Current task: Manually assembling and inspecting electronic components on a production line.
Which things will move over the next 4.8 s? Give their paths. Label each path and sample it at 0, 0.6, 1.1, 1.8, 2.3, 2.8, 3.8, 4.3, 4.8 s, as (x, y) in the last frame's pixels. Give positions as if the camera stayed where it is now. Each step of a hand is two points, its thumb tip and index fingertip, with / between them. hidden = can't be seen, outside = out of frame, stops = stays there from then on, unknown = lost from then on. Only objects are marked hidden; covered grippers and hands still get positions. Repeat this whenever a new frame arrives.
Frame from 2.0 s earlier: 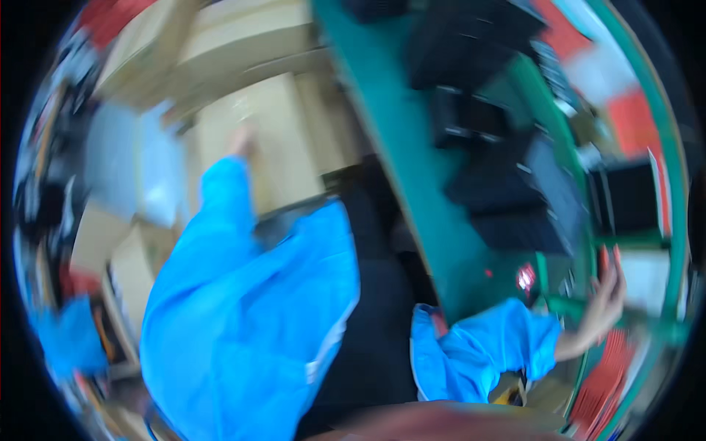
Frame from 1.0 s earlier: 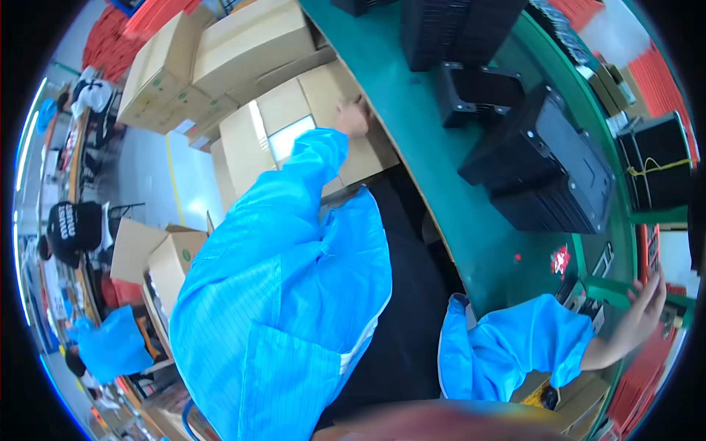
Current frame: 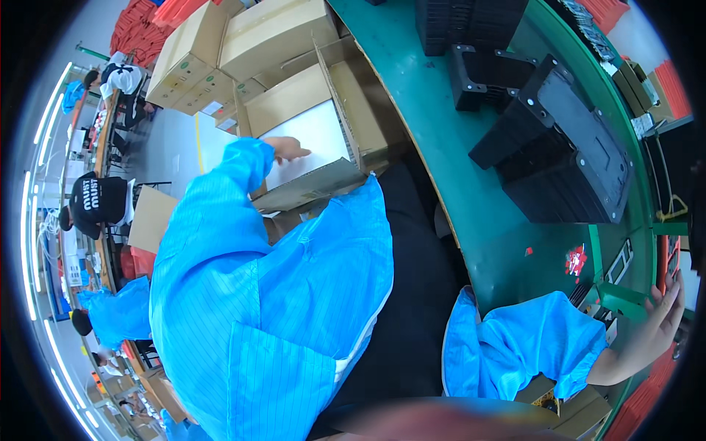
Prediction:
cardboard box with flaps: (303, 135) (303, 133) (297, 134) (292, 126) stops
white foam sheet: (312, 143) (312, 143) (312, 143) (300, 105) (209, 144) (146, 267) hidden hidden hidden
silver metal phone frame: (620, 261) (620, 261) (620, 261) (620, 261) (620, 261) (620, 261) (620, 261) (604, 212) (682, 262)
left hand: (311, 152)/(297, 157) (302, 120)/(285, 118) (253, 110)/(264, 106) (340, 136)/(317, 109) (174, 121)/(177, 110) (164, 256)/(158, 244) (525, 80)/(509, 11) (540, 132)/(529, 38) (531, 149)/(548, 47)
right hand: (675, 292)/(679, 276) (670, 282)/(674, 274) (668, 277)/(670, 265) (668, 271)/(670, 261) (682, 238)/(678, 232) (680, 226)/(674, 217) (646, 214)/(645, 211) (610, 209)/(613, 204) (689, 274)/(686, 274)

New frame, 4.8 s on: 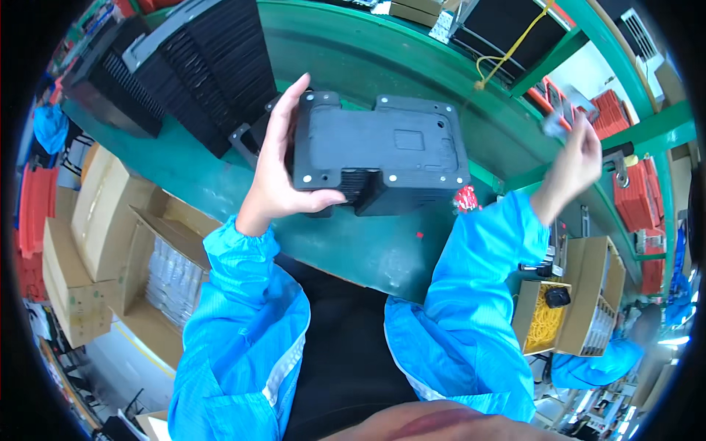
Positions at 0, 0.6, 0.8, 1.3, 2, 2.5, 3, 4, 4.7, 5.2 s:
silver metal phone frame: (565, 112) (403, 133) (404, 130) (384, 138) stops
phone display panel: hidden hidden hidden hidden (511, 233) (430, 281) (407, 286) (387, 198) (411, 124) (413, 130)
left hand: (343, 199)/(299, 79) (356, 194)/(318, 80) (354, 194)/(315, 81) (345, 198)/(337, 121) (307, 246)/(308, 237) (408, 318)/(428, 266) (390, 300)/(412, 260) (294, 195)/(401, 171) (365, 141)/(351, 49) (391, 144)/(420, 63)
right hand: (580, 117)/(577, 116) (440, 134)/(454, 131) (440, 132)/(450, 131) (409, 145)/(426, 148) (495, 269)/(504, 257) (436, 289)/(440, 276) (426, 284)/(423, 279) (408, 256)/(388, 219) (509, 126)/(489, 106) (458, 130)/(442, 116)

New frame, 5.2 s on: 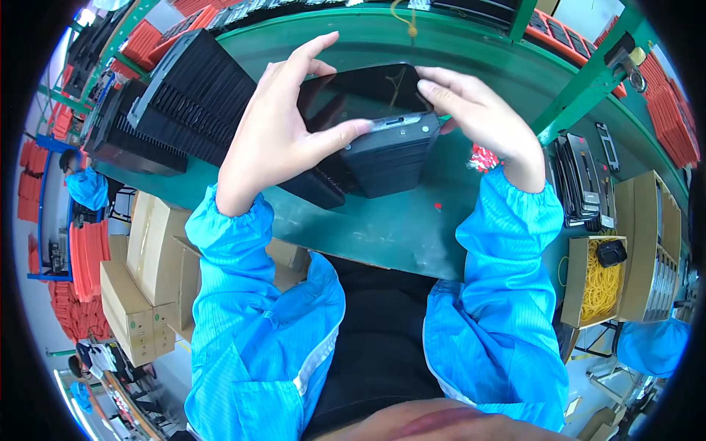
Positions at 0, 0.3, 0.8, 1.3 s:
phone display panel: (355, 97) (350, 105) (349, 105) (340, 113)
left hand: (348, 119)/(340, 34) (351, 138)/(319, 43) (335, 139)/(318, 52) (296, 150)/(300, 104)
right hand: (419, 82)/(412, 76) (407, 99)/(401, 80) (410, 98)/(402, 76) (422, 53)/(422, 44)

